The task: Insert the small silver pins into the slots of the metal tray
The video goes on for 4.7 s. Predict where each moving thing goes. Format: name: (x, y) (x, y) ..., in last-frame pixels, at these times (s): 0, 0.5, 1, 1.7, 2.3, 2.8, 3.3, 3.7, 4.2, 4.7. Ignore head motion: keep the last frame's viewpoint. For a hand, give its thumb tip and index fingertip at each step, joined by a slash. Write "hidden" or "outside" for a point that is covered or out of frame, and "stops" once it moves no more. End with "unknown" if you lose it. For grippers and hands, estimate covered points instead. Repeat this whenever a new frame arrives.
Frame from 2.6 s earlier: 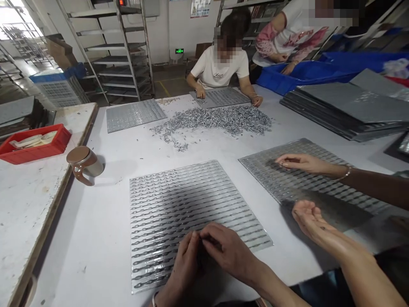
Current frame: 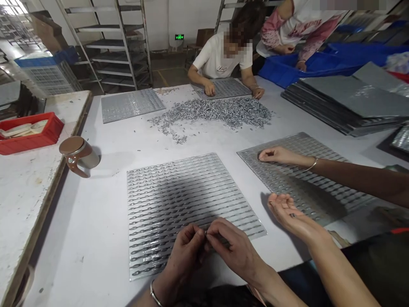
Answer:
handful of small silver pins: (189, 239) (180, 233) (172, 227) (185, 232) (164, 225) (171, 227) (180, 229) (185, 231) (177, 228) (170, 224)
left hand: (204, 229)/(203, 241) (199, 224)/(199, 239) (170, 211)/(174, 215) (179, 216)/(187, 210) (162, 210)/(165, 210) (169, 212)/(172, 212) (171, 212)/(181, 207) (180, 220)/(185, 212) (198, 225)/(198, 231) (174, 211)/(175, 211)
right hand: (209, 236)/(211, 244) (207, 226)/(211, 237) (195, 215)/(194, 219) (196, 226)/(187, 222) (203, 218)/(203, 226) (197, 218)/(198, 223) (195, 225)/(193, 228) (194, 230)/(191, 233) (202, 223)/(200, 228) (203, 220)/(203, 226)

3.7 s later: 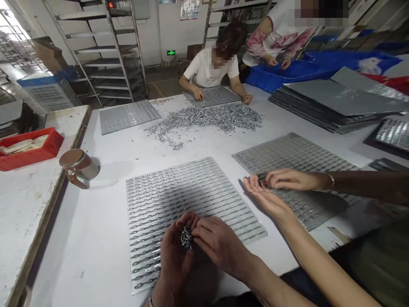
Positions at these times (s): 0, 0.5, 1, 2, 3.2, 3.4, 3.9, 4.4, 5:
handful of small silver pins: (186, 238) (178, 235) (170, 232) (192, 246) (171, 234) (174, 234) (201, 254) (185, 243) (170, 232)
left hand: (180, 227)/(185, 218) (198, 231)/(199, 237) (173, 217)/(175, 218) (185, 222)/(199, 228) (172, 217)/(173, 220) (174, 217)/(178, 221) (198, 230)/(211, 241) (207, 238)/(203, 249) (172, 216)/(173, 219)
right hand: (194, 236)/(192, 239) (202, 229)/(200, 234) (203, 226)/(204, 232) (199, 241)/(193, 247) (202, 236)/(199, 244) (202, 234)/(203, 237) (206, 254)/(204, 260) (212, 242)/(208, 245) (212, 243)/(211, 247)

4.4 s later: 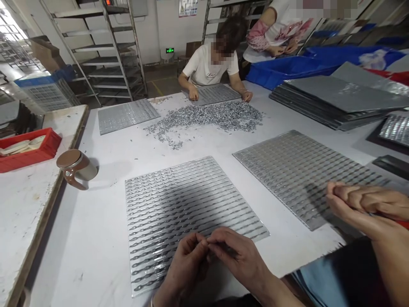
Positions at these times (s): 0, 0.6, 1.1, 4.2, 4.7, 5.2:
handful of small silver pins: (186, 244) (170, 233) (181, 238) hidden hidden (175, 225)
left hand: (208, 239)/(204, 249) (172, 217)/(174, 219) (180, 218)/(188, 222) unknown
right hand: (213, 243)/(209, 246) (214, 244)/(212, 248) (207, 242)/(206, 239) (246, 161)/(243, 153) (243, 162)/(242, 158) (214, 234)/(210, 233)

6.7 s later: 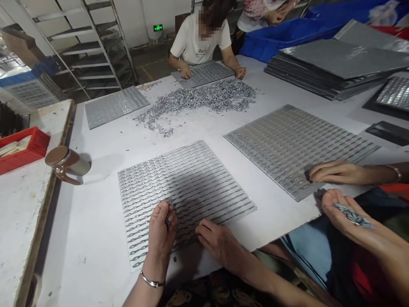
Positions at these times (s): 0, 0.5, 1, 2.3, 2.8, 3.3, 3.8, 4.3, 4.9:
handful of small silver pins: (168, 221) (170, 215) (167, 206) (154, 173) (154, 175) (150, 177) (157, 176) (149, 176) (155, 172)
left hand: (169, 203)/(169, 206) (181, 208)/(178, 213) (178, 194)/(174, 200) (157, 160)/(158, 163) (158, 163)/(156, 167) (154, 164)/(152, 168) (159, 162)/(159, 169) (149, 168)/(151, 166) (146, 163)/(154, 159)
right hand: (198, 234)/(196, 241) (199, 220)/(196, 219) (183, 193)/(188, 200) (161, 164)/(160, 169) (169, 158)/(170, 163) (169, 156)/(168, 159) (165, 161)/(166, 165) (171, 160)/(169, 160) (160, 176)/(159, 180)

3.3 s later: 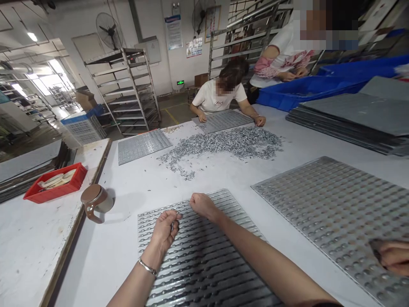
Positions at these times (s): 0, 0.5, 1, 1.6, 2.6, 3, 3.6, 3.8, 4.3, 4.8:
handful of small silver pins: (173, 226) (180, 226) (171, 223) (179, 222) (172, 230) (174, 235) (179, 230) (180, 233) (179, 236) (178, 238)
left hand: (179, 211)/(175, 214) (183, 209)/(183, 217) (172, 213)/(174, 212) (170, 209)/(179, 206) (176, 214)/(178, 215) (181, 219)/(179, 223) (192, 224)/(188, 226) (193, 227)/(190, 228) (191, 224)/(187, 228) (184, 222)/(183, 226)
right hand: (193, 201)/(191, 204) (190, 210)/(190, 213) (195, 206)/(192, 205) (185, 229)/(184, 234) (193, 209)/(193, 213) (191, 210)/(191, 211) (193, 227)/(192, 230) (196, 225)/(197, 230) (195, 221)/(196, 227) (197, 212)/(197, 216)

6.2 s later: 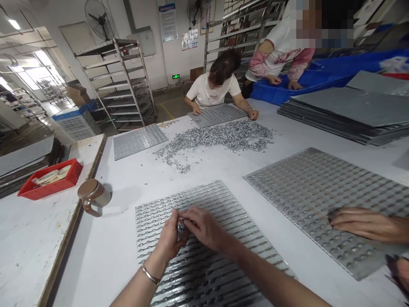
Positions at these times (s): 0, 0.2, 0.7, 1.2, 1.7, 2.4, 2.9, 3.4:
handful of small silver pins: (181, 228) (184, 236) (180, 235) (176, 235) (177, 232) (180, 238) (182, 243) (184, 241)
left hand: (177, 207)/(188, 215) (180, 210)/(191, 219) (194, 224)/(192, 231) (182, 220)/(178, 225) (177, 213)/(183, 220) (196, 229)/(191, 238) (188, 225)/(188, 227) (189, 224)/(191, 229)
right hand: (187, 219)/(184, 223) (189, 229)/(187, 235) (195, 222)/(195, 225) (194, 211)/(192, 214) (197, 213)/(190, 214) (198, 233)/(198, 236) (199, 213)/(198, 217) (198, 213)/(197, 217)

